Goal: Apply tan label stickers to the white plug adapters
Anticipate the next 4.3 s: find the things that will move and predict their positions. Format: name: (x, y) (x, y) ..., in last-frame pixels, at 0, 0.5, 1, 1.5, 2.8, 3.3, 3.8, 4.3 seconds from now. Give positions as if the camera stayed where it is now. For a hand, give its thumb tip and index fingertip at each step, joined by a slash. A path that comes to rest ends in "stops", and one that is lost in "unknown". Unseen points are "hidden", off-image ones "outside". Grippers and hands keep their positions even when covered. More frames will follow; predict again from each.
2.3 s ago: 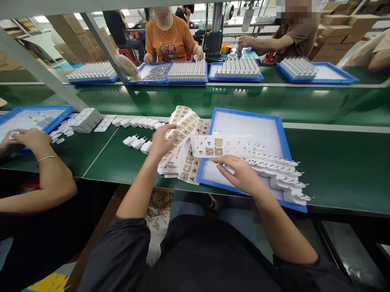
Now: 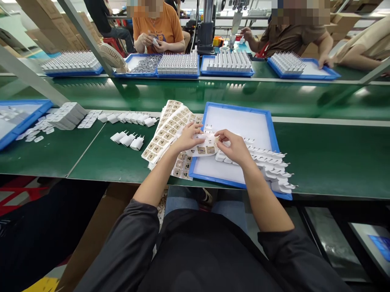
tan label sticker: (216, 140) (221, 152) (227, 155) (244, 160) (225, 178) (223, 171) stops
white plug adapter: hidden hidden hidden (220, 156) (220, 168) stops
left hand: (203, 141)/(203, 138) (218, 153)/(218, 153) (222, 158)/(222, 156) (219, 160)/(224, 156) (219, 177)/(215, 164) stops
right hand: (218, 142)/(215, 138) (225, 152)/(222, 149) (231, 155)/(229, 155) (251, 159)/(248, 159) (229, 172)/(227, 175) (227, 165)/(226, 168) stops

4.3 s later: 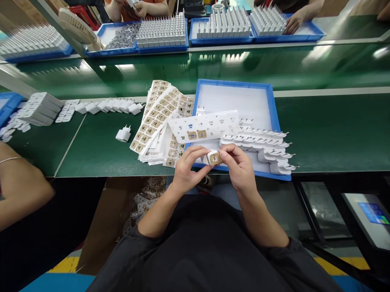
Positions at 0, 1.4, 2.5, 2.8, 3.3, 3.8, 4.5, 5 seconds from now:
nearly empty white sticker sheet: (204, 127) (204, 127) (204, 127) (204, 127) (204, 127) (204, 127) (206, 119) (200, 122)
tan label sticker: (214, 158) (209, 157) (206, 161) (202, 163) (151, 198) hidden hidden hidden
white plug adapter: (211, 157) (207, 154) (204, 156) (200, 159) (119, 147) (104, 129) stops
left hand: (213, 163)/(211, 152) (207, 162)/(202, 154) (208, 164)/(201, 161) (205, 166)/(198, 159) (122, 149)/(107, 144) (111, 132)/(98, 134) (194, 123)/(194, 122) (192, 127)/(196, 122)
right hand: (221, 151)/(221, 155) (203, 162)/(211, 151) (210, 160)/(209, 155) (207, 159)/(204, 159) (159, 197)/(153, 196) (170, 182)/(163, 183) (202, 132)/(196, 130) (198, 130)/(192, 129)

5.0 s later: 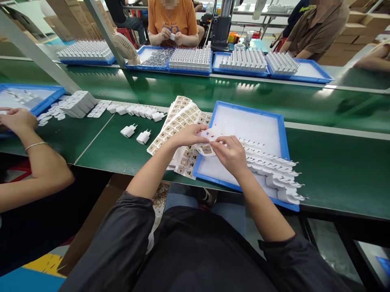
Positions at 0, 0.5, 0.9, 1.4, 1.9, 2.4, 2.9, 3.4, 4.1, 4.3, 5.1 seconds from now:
nearly empty white sticker sheet: (218, 139) (213, 140) (207, 140) stops
tan label sticker: (214, 146) (244, 153) (263, 166) (227, 182) (222, 189) (227, 176) (228, 176) (225, 177) (222, 177) (221, 172) (223, 175)
white plug adapter: hidden hidden (233, 157) (224, 162) (221, 169) (223, 175) (223, 175) (222, 175) (220, 176) (220, 170) (221, 171)
left hand: (209, 142)/(212, 138) (208, 139)/(210, 134) (234, 166)/(243, 156) (222, 167)/(214, 157) (224, 181)/(227, 164) (223, 183)/(227, 166) (223, 183)/(228, 166) (223, 183)/(229, 167) (222, 183)/(228, 168) (219, 181)/(221, 165) (221, 180)/(221, 172)
right hand: (214, 146)/(208, 144) (248, 157)/(248, 156) (268, 168)/(269, 167) (234, 180)/(235, 180) (228, 182)/(228, 183) (235, 170)/(235, 171) (235, 171)/(235, 172) (232, 171)/(234, 171) (227, 171)/(230, 169) (223, 176)/(225, 167) (221, 176)/(224, 171)

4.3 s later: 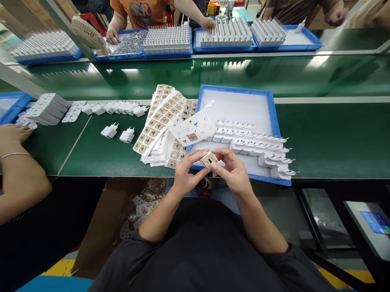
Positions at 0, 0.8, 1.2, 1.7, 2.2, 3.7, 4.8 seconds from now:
tan label sticker: (210, 160) (212, 163) (211, 168) (211, 167) (163, 202) hidden hidden
white plug adapter: (208, 158) (209, 159) (209, 161) (206, 167) (136, 160) (115, 137) (92, 125)
left hand: (209, 169)/(208, 153) (211, 168)/(208, 160) (211, 168)/(211, 162) (213, 173)/(210, 158) (143, 163)/(135, 156) (117, 137)/(107, 138) (118, 119)/(112, 112)
right hand: (211, 164)/(212, 154) (209, 164)/(212, 158) (213, 162)/(214, 159) (201, 162)/(197, 153) (155, 199)/(156, 199) (140, 142)/(140, 144) (149, 151)/(142, 148)

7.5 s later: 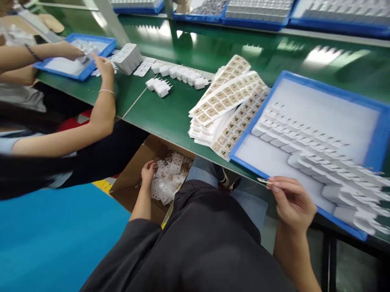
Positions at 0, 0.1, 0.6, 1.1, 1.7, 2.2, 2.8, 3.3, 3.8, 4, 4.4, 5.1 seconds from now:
tan label sticker: (263, 182) (262, 178) (283, 200) (282, 197) (253, 192) (263, 175) (260, 175) (256, 174) (253, 169) (250, 175) (250, 174) (246, 171)
white plug adapter: hidden hidden (298, 153) (302, 167) (274, 173) (276, 175) (274, 176) (268, 175) (268, 169) (269, 173) (269, 173) (262, 171)
left hand: (157, 161)/(156, 160) (161, 156)/(163, 155) (294, 172)/(325, 157) (297, 172)/(284, 152) (265, 182)/(269, 162) (261, 183)/(274, 165) (259, 184)/(274, 167) (261, 184)/(275, 170) (253, 177)/(259, 163) (254, 181)/(260, 172) (255, 178)/(264, 176) (248, 179)/(253, 165)
right hand: (269, 185)/(273, 186) (270, 187)/(272, 187) (300, 211)/(302, 211) (304, 204)/(306, 203) (274, 194)/(276, 195) (288, 174)/(285, 175) (282, 175)/(280, 175) (273, 171)/(275, 171) (253, 173)/(263, 163) (267, 169)/(265, 170) (267, 172)/(266, 170) (264, 170)/(263, 171)

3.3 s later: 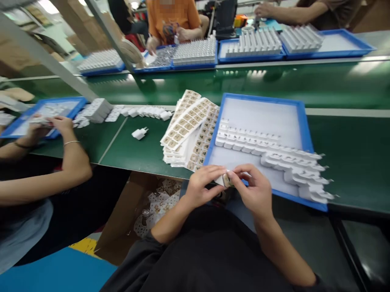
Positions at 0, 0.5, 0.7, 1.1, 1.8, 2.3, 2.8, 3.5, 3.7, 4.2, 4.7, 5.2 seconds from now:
tan label sticker: (225, 179) (221, 176) (221, 181) (220, 181) (216, 179) (170, 199) hidden hidden hidden hidden hidden hidden
white plug adapter: (222, 178) (220, 174) (220, 177) (219, 176) (215, 177) (147, 151) (138, 145) stops
full sheet of tan stickers: (204, 139) (204, 139) (204, 139) (204, 139) (204, 139) (204, 139) (204, 139) (199, 147) (199, 145) (201, 150) (236, 191) (259, 190)
left hand: (227, 187)/(229, 172) (220, 183)/(218, 170) (222, 186)/(219, 177) (222, 184)/(220, 180) (218, 186)/(213, 173) (152, 155)/(140, 147) (143, 148)/(133, 142) (178, 158)/(180, 155) (177, 162)/(179, 165) (194, 165)/(192, 160) (207, 184)/(207, 180) (193, 161)/(201, 162)
right hand: (230, 173)/(232, 173) (214, 180)/(221, 169) (222, 173)/(222, 175) (223, 175)/(223, 174) (221, 175)/(219, 176) (171, 203)/(166, 202) (182, 195)/(175, 193) (196, 178)/(190, 176) (197, 175)/(193, 175) (208, 168)/(206, 170) (275, 205)/(265, 200) (343, 221)/(319, 215)

